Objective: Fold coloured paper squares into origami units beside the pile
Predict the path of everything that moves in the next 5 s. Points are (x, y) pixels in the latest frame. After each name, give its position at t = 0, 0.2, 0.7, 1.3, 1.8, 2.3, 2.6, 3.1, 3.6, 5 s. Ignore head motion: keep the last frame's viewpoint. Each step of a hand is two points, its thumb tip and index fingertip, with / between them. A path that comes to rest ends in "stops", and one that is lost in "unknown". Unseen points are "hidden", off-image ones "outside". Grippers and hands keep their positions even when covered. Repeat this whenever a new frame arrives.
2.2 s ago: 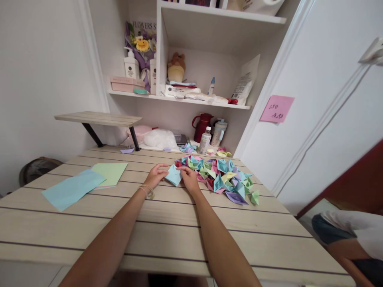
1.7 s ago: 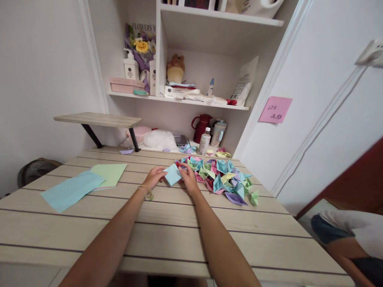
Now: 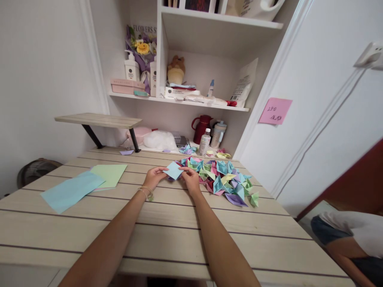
light blue origami boat: (174, 171) (173, 169) (173, 170) (172, 180) (173, 171) (173, 171) (174, 171) (175, 175) (174, 175) (172, 172)
right hand: (182, 173)/(180, 170) (179, 172)/(180, 171) (179, 172)/(180, 169) (177, 174)/(176, 171) (178, 172)/(175, 170) (178, 172)/(174, 172) (177, 173)/(173, 172) (177, 176)/(175, 173) (176, 177)/(173, 175) (175, 176)/(174, 171)

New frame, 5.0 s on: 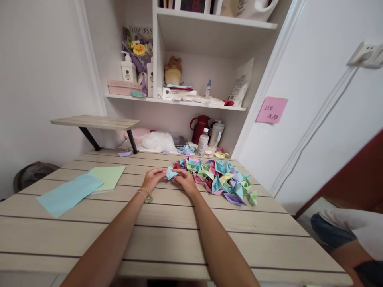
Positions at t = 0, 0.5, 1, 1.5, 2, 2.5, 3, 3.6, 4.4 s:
right hand: (174, 177)/(173, 172) (176, 173)/(175, 175) (176, 173)/(175, 172) (174, 175)/(173, 172) (179, 170)/(177, 167) stops

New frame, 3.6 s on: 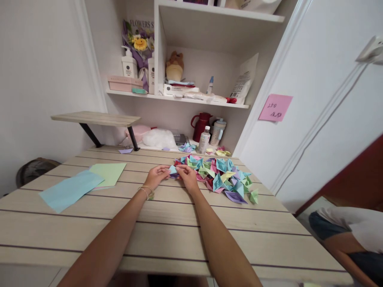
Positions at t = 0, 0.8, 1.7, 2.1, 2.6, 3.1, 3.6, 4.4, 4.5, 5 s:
light blue origami boat: (172, 170) (172, 172) (173, 172) (173, 172) (172, 171) (173, 170) (170, 174) (169, 176) (168, 177) (172, 171)
right hand: (177, 169)/(177, 168) (178, 169)/(176, 166) (175, 175)/(173, 170) (176, 173)/(174, 169) (175, 172)/(175, 170) (173, 175)/(175, 169) (175, 173)/(173, 171) (173, 178)/(172, 178) (173, 178)/(172, 177) (177, 173)/(176, 173)

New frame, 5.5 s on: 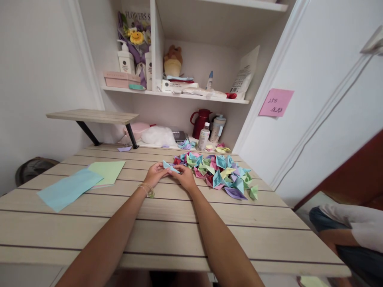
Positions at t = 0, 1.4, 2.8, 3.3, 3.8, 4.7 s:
light blue paper sheet: (70, 188) (70, 188) (70, 188) (67, 189) (159, 156) (177, 163)
left hand: (170, 170)/(167, 168) (164, 163)/(165, 163) unknown
right hand: (171, 173)/(172, 168) (174, 170)/(173, 166) (99, 195)/(95, 195) (91, 193)/(80, 189) (176, 170)/(170, 160) (182, 169)/(182, 166)

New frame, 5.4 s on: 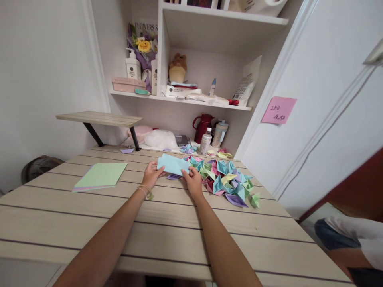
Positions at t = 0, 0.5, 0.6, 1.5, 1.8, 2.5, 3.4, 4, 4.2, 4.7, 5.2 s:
left hand: (166, 168)/(160, 165) (169, 172)/(165, 167) (171, 174)/(167, 168) (165, 167)/(159, 163) (162, 166)/(159, 164) (172, 176)/(170, 172) (170, 171)/(169, 172) (168, 171)/(168, 167) (168, 171)/(168, 167) (171, 173)/(169, 172) (173, 177)/(164, 162)
right hand: (183, 171)/(184, 170) (179, 174)/(185, 167) (178, 176)/(184, 167) (183, 171)/(183, 165) (176, 179)/(175, 169) (177, 175)/(177, 172) (180, 172)/(179, 178) (176, 181)/(176, 174) (176, 178)/(177, 175) (178, 175)/(179, 176) (175, 179)/(181, 167)

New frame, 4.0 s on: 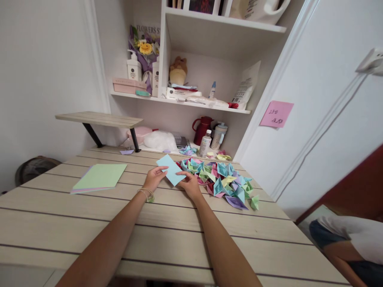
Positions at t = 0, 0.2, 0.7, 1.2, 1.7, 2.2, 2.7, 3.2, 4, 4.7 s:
light blue paper sheet: (171, 170) (170, 166) (171, 166) (173, 169) (159, 161) (170, 164) (169, 167) (172, 169) (174, 167) (176, 171)
left hand: (169, 173)/(168, 169) (169, 173)/(169, 168) (171, 175)/(169, 174) (174, 179)/(164, 163) (164, 169)/(159, 163) (170, 172)/(169, 174) (166, 172)/(165, 162) (171, 176)/(169, 165) (172, 175)/(171, 174) (174, 180)/(172, 176)
right hand: (177, 183)/(177, 175) (177, 180)/(177, 177) (179, 177)/(180, 178) (176, 181)/(181, 169) (183, 174)/(185, 173) (179, 177)/(179, 178) (179, 177)/(190, 163) (177, 180)/(177, 173) (181, 174)/(181, 175) (178, 179)/(182, 171)

